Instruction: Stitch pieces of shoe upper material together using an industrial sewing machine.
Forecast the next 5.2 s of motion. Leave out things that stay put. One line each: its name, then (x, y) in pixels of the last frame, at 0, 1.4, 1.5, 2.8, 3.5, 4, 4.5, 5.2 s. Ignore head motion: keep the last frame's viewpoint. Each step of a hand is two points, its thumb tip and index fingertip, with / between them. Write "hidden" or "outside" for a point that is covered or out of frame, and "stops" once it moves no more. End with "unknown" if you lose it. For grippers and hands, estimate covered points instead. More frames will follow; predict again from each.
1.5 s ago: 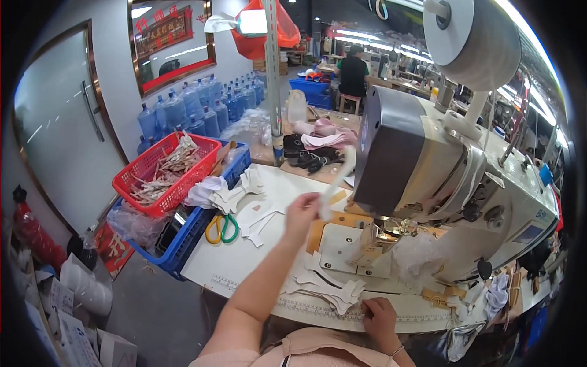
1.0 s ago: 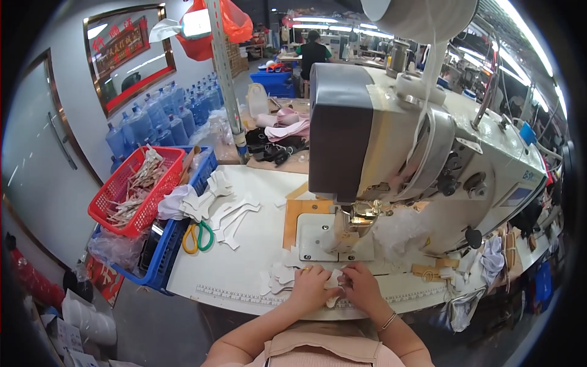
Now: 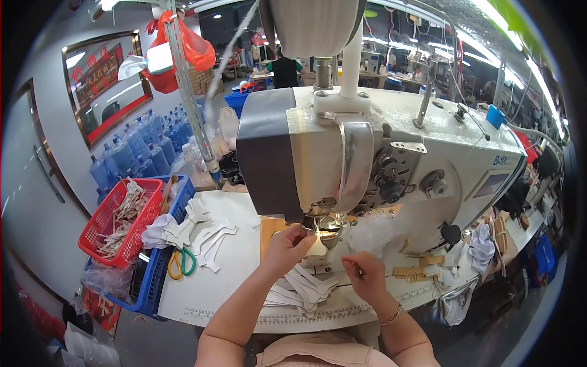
white Y-ended shoe upper piece: (316, 246) (315, 234) (315, 234) (320, 248) (307, 249) (315, 245) stops
left hand: (314, 239)/(310, 241) (304, 240)/(311, 235) (305, 238)/(310, 233) (315, 259)/(320, 251) (306, 310)/(299, 288) (318, 267)/(320, 258) (318, 268)/(317, 258) (320, 270)/(314, 254)
right hand: (346, 263)/(344, 259) (338, 253)/(324, 231) (338, 253)/(324, 231) (339, 251)/(331, 238) (376, 281)/(374, 278) (333, 269)/(335, 266) (332, 273)/(329, 274) (333, 272)/(331, 273)

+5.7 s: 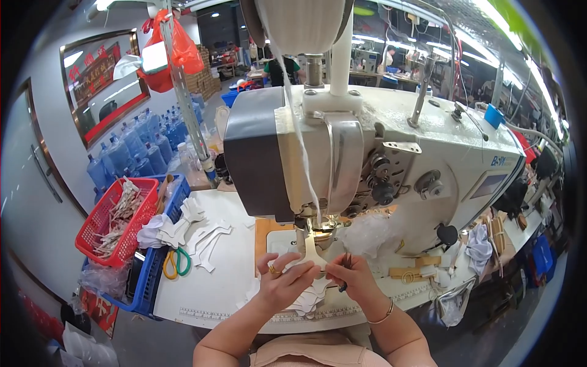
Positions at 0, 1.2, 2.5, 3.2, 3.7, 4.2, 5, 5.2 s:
white Y-ended shoe upper piece: (310, 243) (303, 228) (302, 228) (300, 237) (311, 238) (314, 226) stops
small black thread snips: (346, 272) (335, 281) (347, 268) (360, 255) hidden hidden hidden hidden
left hand: (310, 277)/(316, 270) (294, 229)/(297, 227) (295, 237)/(299, 233) (294, 243)/(300, 233) (305, 234)/(303, 241) (302, 229)/(306, 234) (295, 222)/(298, 227) (302, 223)/(302, 230)
right hand: (328, 266)/(330, 269) (321, 267)/(321, 270) (337, 252)/(336, 254) (356, 236)/(350, 235) (327, 266)/(320, 251) (339, 239)/(325, 232) (331, 252)/(325, 241) (332, 248)/(325, 237)

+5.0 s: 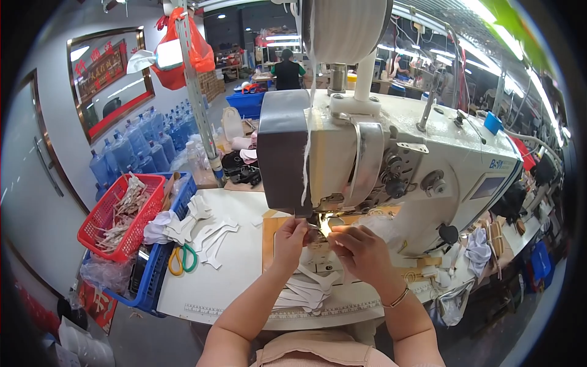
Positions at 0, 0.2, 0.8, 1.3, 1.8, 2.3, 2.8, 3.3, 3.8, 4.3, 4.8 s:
white Y-ended shoe upper piece: (325, 227) (325, 225) (324, 227) (322, 224) (310, 224) (302, 230) (304, 233) (283, 242) (312, 227) (313, 235) (300, 250)
small black thread snips: hidden hidden hidden hidden hidden (359, 247) (350, 251) (341, 245) hidden hidden hidden
left hand: (304, 221)/(308, 225) (312, 222)/(312, 228) (313, 228)/(311, 233) (310, 225)/(314, 225) (305, 207)/(303, 206) (302, 226)/(299, 228) (300, 225)/(297, 222) (309, 238)/(303, 236) (304, 217)/(305, 213) (299, 202)/(295, 197) (301, 224)/(296, 220)
right hand: (340, 249)/(335, 239) (341, 246)/(335, 235) (348, 244)/(333, 230) (347, 241)/(333, 227) (355, 228)/(364, 212) (350, 240)/(360, 218) (344, 246)/(342, 233) (340, 245)/(330, 228) (339, 248)/(328, 229) (338, 249)/(328, 229) (336, 252)/(329, 237)

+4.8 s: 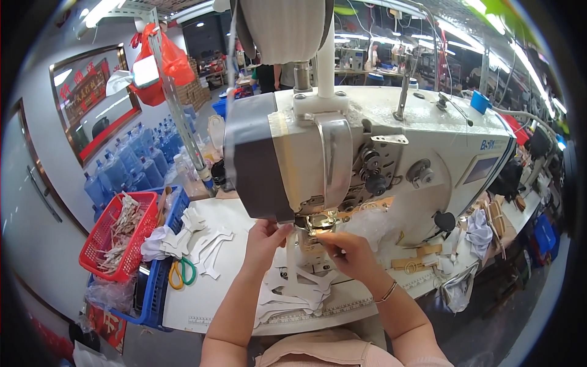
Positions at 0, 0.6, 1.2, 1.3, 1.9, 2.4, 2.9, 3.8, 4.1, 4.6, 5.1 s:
white Y-ended shoe upper piece: (292, 252) (311, 243) (321, 240) (315, 240) (312, 240) (308, 232) (290, 228) (259, 209) (248, 194) (217, 244) (217, 244)
small black thread snips: hidden (344, 250) (342, 250) (341, 250) (339, 251) (323, 259) (335, 277) (359, 309) (359, 312) (342, 281) (341, 272)
left hand: (290, 227)/(285, 223) (303, 247)/(295, 248) (303, 234)/(294, 230) (300, 232)/(291, 225) (308, 265)/(314, 260) (298, 240)/(304, 235) (294, 225)/(294, 221) (255, 211)/(253, 206) (239, 212)/(238, 205) (315, 282)/(311, 274) (321, 277)/(319, 272)
right hand: (329, 251)/(319, 237) (327, 252)/(327, 255) (327, 245)/(328, 249) (321, 250)/(322, 253) (323, 249)/(322, 255) (307, 255)/(304, 262) (320, 280)/(318, 281) (355, 305)/(350, 297) (357, 307)/(351, 300) (337, 283)/(341, 268) (328, 271)/(329, 264)

